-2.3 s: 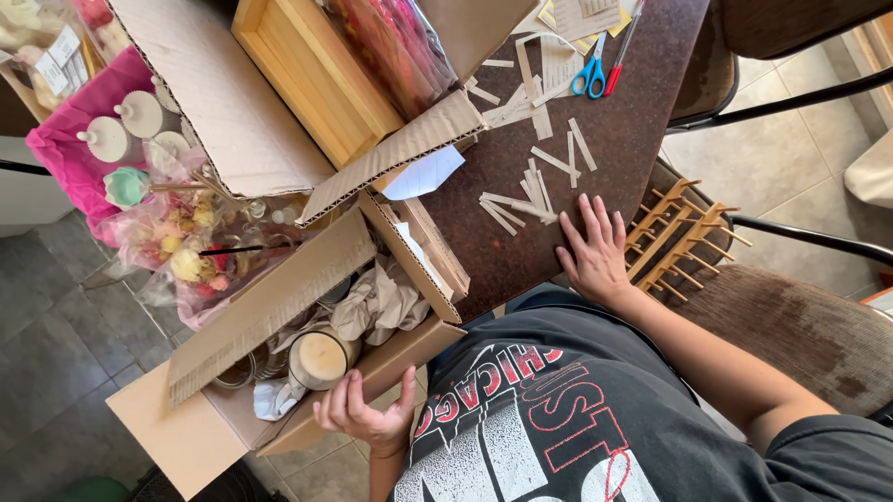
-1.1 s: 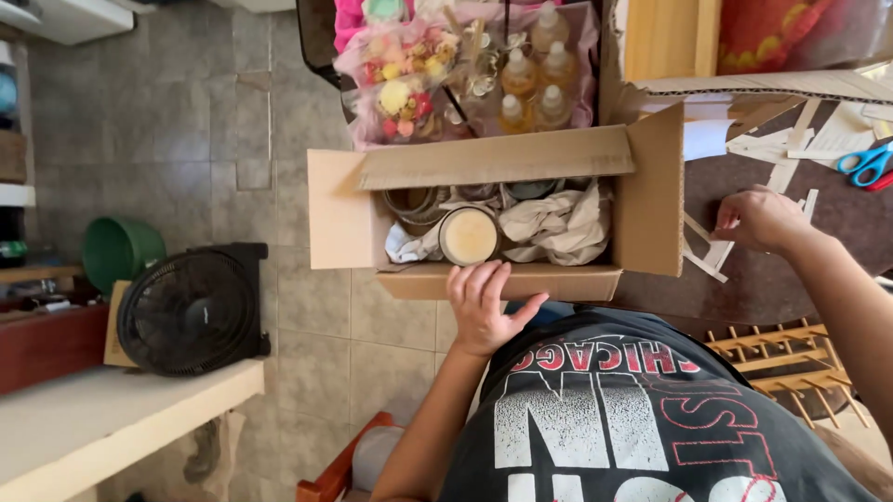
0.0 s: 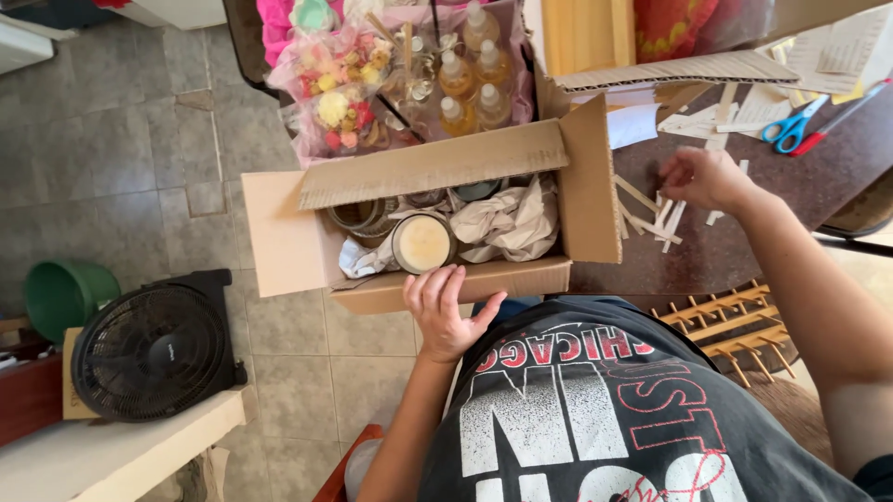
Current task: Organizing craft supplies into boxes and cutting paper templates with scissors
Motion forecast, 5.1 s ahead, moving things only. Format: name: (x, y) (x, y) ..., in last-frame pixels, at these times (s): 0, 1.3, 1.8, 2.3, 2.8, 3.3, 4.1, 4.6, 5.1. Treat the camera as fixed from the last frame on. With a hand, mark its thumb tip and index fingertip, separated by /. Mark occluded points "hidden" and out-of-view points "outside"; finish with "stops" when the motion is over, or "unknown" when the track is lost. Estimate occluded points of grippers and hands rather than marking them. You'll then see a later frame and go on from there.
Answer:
bunch of paper strips: (656, 216) (656, 216) (646, 205) (660, 212) (663, 216) (671, 199) stops
left hand: (502, 293)/(460, 272) (619, 262)/(623, 254) (495, 247)/(495, 252) (492, 245)/(495, 243) (491, 246)/(492, 247) (492, 251)/(493, 255) (591, 327)/(597, 319) (276, 334)/(272, 328) (313, 264)/(322, 244)
right hand: (664, 196)/(664, 179) (756, 163)/(758, 165) (643, 253)/(660, 207) (648, 268)/(673, 231) (652, 267)/(669, 234) (659, 262)/(678, 229) (702, 250)/(700, 257) (650, 218)/(658, 204) (602, 245)/(604, 253)

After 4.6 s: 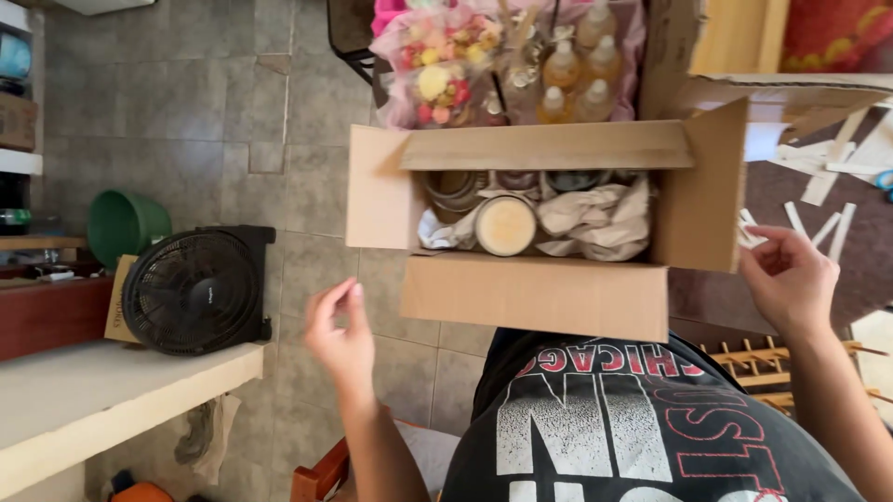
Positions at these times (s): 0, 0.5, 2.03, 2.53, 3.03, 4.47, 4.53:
long plain cardboard box: (533, 212) (530, 215) (846, 373) (818, 304) (806, 290) stops
small printed cardboard box: hidden hidden (541, 191) (541, 191) (541, 191) (528, 217) (527, 215)
left hand: (356, 287)/(353, 280) (396, 228)/(403, 211) (766, 285)/(749, 297) (725, 218)/(729, 221) (547, 217)/(537, 175) (488, 214)/(497, 178) (489, 209)/(495, 177)
right hand: (742, 245)/(753, 232) (692, 262)/(692, 270) unknown

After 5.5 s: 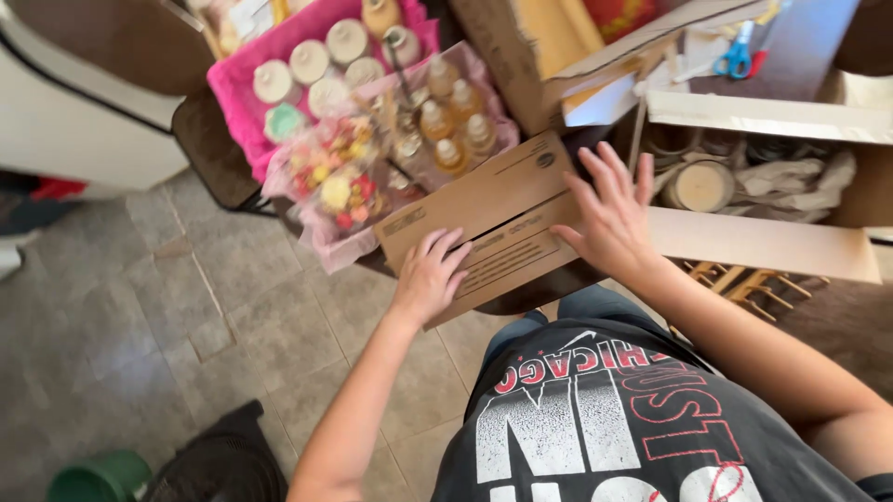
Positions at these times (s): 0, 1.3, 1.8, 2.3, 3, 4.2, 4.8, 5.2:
long plain cardboard box: (754, 181) outside (604, 233) (509, 246) (493, 243) (497, 230) (504, 226) (510, 239)
small printed cardboard box: (486, 227) (472, 270) stops
left hand: (463, 275)/(469, 248) (780, 167)/(715, 206) (423, 303)/(403, 337) (363, 321)/(350, 360) (320, 254)/(354, 213) (445, 283)/(430, 245) (413, 247)/(370, 230) (395, 258)/(375, 241)

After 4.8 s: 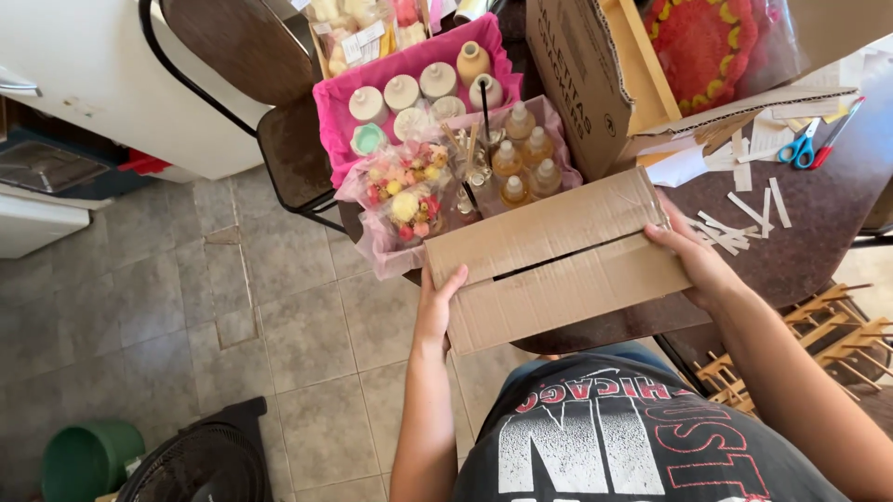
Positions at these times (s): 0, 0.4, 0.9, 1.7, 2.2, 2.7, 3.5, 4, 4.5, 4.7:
long plain cardboard box: (555, 259) (558, 274) (535, 285) (510, 288) (487, 294) (521, 266) (533, 265) stops
blue-handled scissors: (800, 149) (800, 149) (800, 149) (800, 149) (800, 149) (800, 149) (802, 143) (856, 166) (860, 155) (860, 155)
left hand: (473, 259)/(431, 240) (456, 265)/(434, 250) (418, 299)/(455, 299) (400, 296)/(430, 299) (394, 297)/(418, 307) (472, 243)/(440, 225) (552, 245)/(523, 215) stops
right hand: (650, 225)/(658, 191) (665, 250)/(655, 241) (638, 251)/(611, 276) (707, 148)/(705, 134) (691, 168)/(678, 160) (823, 175)/(833, 160) (799, 150)/(805, 155) (853, 176)/(861, 183) (816, 191)/(825, 190) (741, 256)/(805, 206)

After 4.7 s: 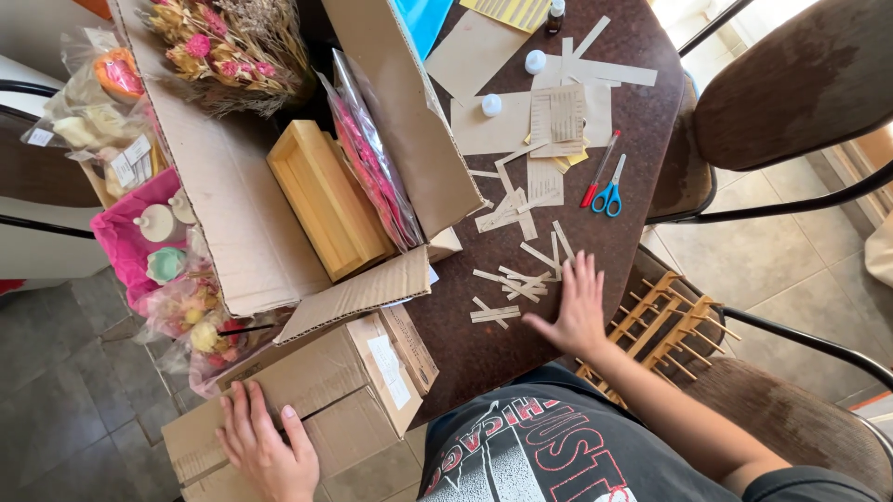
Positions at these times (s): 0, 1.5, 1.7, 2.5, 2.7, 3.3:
wooden peg rack: (635, 321) (635, 321) (635, 321) (662, 340) (669, 357) hidden
left hand: (286, 409)/(253, 385) (289, 406)/(254, 383) (287, 409)/(254, 385) (290, 410)/(254, 383) (285, 409)/(248, 386) (223, 473)/(192, 447)

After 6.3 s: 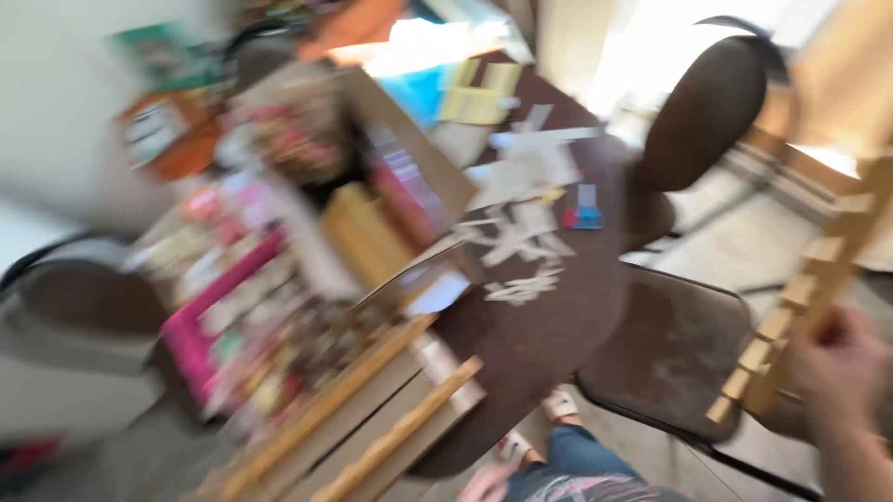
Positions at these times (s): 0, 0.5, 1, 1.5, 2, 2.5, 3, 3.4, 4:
wooden rail with pegs: (795, 300) (378, 291) (497, 291) (524, 269) (520, 268) (523, 269) (518, 234) (507, 231) (508, 233)
wooden rail with pegs: (820, 293) (414, 225) (663, 144) (752, 234) (655, 225) (647, 222) (653, 214) (640, 210) (640, 214)
right hand: (784, 312)/(797, 307) (491, 401)/(493, 375) (655, 292)/(665, 267) (818, 234)/(746, 176) (704, 272)/(670, 208) (690, 266)/(665, 201) (682, 263)/(675, 200) (673, 259)/(663, 193) (670, 257)/(664, 192)

